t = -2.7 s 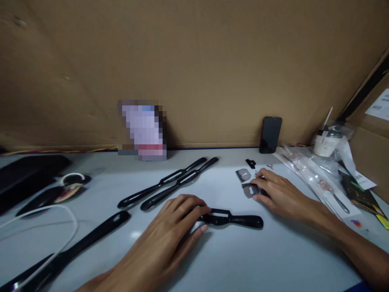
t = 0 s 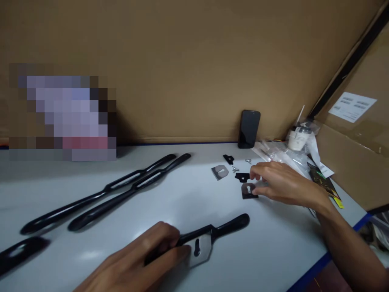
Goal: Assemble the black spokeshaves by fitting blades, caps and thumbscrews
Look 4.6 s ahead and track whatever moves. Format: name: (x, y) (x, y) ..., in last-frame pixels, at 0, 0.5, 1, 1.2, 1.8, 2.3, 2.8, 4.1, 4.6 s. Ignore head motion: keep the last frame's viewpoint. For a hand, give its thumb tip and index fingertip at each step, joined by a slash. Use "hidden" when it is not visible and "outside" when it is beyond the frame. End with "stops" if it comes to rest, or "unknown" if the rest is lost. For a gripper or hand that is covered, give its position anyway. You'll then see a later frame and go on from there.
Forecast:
black blade cap: (243, 176) (243, 176) (246, 169) (236, 175) (216, 218) (206, 218) (215, 205) (192, 263) (201, 248)
right hand: (257, 188)/(254, 182) (269, 156)/(267, 160) (247, 172)/(242, 167) (237, 174)/(236, 175) (220, 213)/(211, 210) (218, 213)/(217, 221) (214, 202)/(211, 189) (190, 287)/(191, 238) (195, 274)/(197, 241)

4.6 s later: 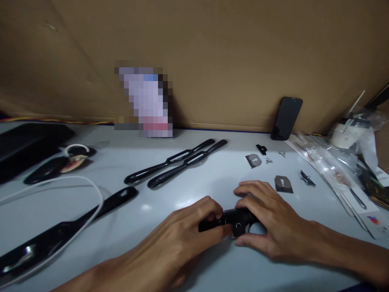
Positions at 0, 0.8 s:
left hand: (187, 242)/(235, 235) (210, 231)/(229, 243)
right hand: (233, 245)/(235, 218) (231, 253)/(238, 216)

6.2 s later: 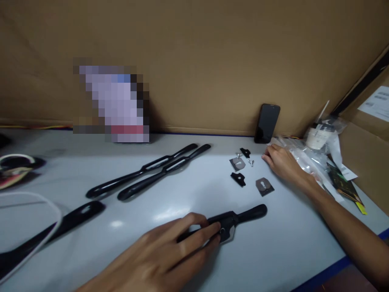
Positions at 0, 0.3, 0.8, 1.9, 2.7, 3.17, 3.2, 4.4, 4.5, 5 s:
black spokeshave body: (222, 221) (221, 221) (221, 222) (219, 222) stops
slotted steel blade: (230, 234) (228, 235) (228, 236) hidden (214, 239) stops
silver thumbscrew: (260, 157) (255, 160) (235, 190) (219, 232) (222, 233) (223, 233) (223, 233) hidden hidden (224, 227)
left hand: (194, 248)/(216, 247) (202, 250)/(219, 245) (203, 254)/(220, 247) (206, 252)/(216, 249) (193, 229)/(211, 232) (202, 230)/(213, 233) stops
right hand: (264, 156)/(264, 159) (255, 155)/(258, 165) (236, 185)/(241, 191) (237, 231)/(210, 231) (230, 234)/(215, 240) (223, 233)/(210, 235) (223, 234)/(209, 236) (223, 227)/(214, 236) (224, 228)/(214, 236) (219, 241)/(212, 227)

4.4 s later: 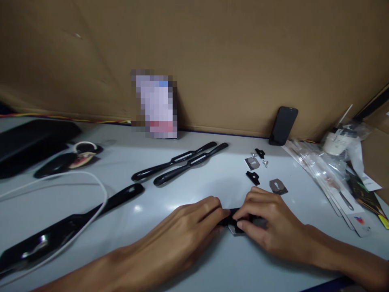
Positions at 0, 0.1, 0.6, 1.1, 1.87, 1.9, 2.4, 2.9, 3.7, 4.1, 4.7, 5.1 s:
left hand: (217, 219)/(230, 224) (217, 219)/(229, 223) (218, 220)/(231, 223) (219, 219)/(231, 222) (219, 219)/(231, 221) (219, 219)/(231, 221) (216, 218)/(235, 216) (217, 216)/(229, 221) stops
right hand: (239, 220)/(232, 226) (240, 221)/(231, 227) (235, 232)/(229, 218) (230, 213)/(246, 231) (237, 217)/(244, 221) (238, 221)/(244, 216) (246, 228)/(241, 213) (243, 234)/(243, 229) (246, 233)/(230, 228) (247, 236)/(241, 233) (246, 233)/(235, 229) (247, 233)/(250, 243)

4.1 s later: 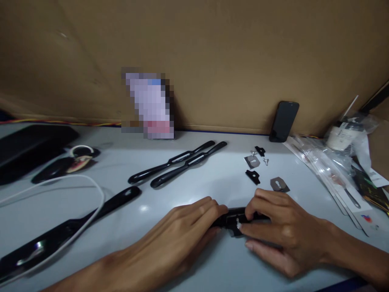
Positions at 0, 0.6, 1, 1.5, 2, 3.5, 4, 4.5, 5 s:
black spokeshave body: (235, 216) (235, 215) (236, 217) (236, 216) (234, 216) (173, 222) (182, 225) (59, 243) (81, 234)
black spokeshave body: (196, 161) (196, 161) (196, 161) (196, 161) (196, 161) (196, 161) (196, 161) (196, 161) (213, 178)
assembled black spokeshave: (34, 251) (34, 251) (34, 251) (34, 251) (34, 251) (34, 251) (34, 251) (30, 227) (55, 217)
left hand: (212, 219)/(228, 222) (213, 219)/(227, 224) (214, 220)/(229, 221) (211, 220)/(237, 217) (206, 224)/(235, 224) (240, 273)/(246, 258) (237, 243)/(239, 234) (234, 288)/outside (208, 210)/(227, 191)
right hand: (246, 239)/(240, 235) (244, 236)/(233, 232) (245, 236)/(249, 246) (244, 227)/(241, 215) (238, 236)/(240, 229) (211, 177)/(208, 179) (150, 238)/(153, 230) (24, 248)/(61, 195) (246, 161)/(242, 149)

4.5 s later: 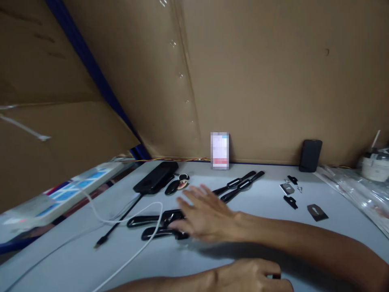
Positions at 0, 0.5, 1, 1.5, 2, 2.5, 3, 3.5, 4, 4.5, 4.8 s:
black spokeshave body: (182, 230) (192, 226) stops
black spokeshave body: (244, 185) (258, 199) (272, 231) (291, 251) (285, 249) (276, 234) (275, 235) (277, 242) (280, 244) stops
slotted steel blade: (317, 212) (317, 212) (317, 212) (317, 212) (317, 212) (317, 212) (317, 212) (315, 206) (289, 218) (295, 208) (288, 211)
left hand: outside (261, 221)/(274, 207) (263, 236)/(277, 216) (268, 243)/(282, 251) (266, 241)/(279, 250) (269, 232)/(274, 229) (268, 235)/(270, 233) (264, 232)/(271, 235) (264, 233)/(271, 237) stops
right hand: (173, 228)/(181, 201) (283, 186)/(278, 177) (293, 188)/(288, 176) (299, 183)/(292, 179) (292, 201)/(286, 197) (292, 211)/(284, 206) (313, 196)/(311, 195) (314, 211)/(307, 205) (286, 220)/(283, 209) (296, 202)/(297, 210) (289, 209)/(285, 204)

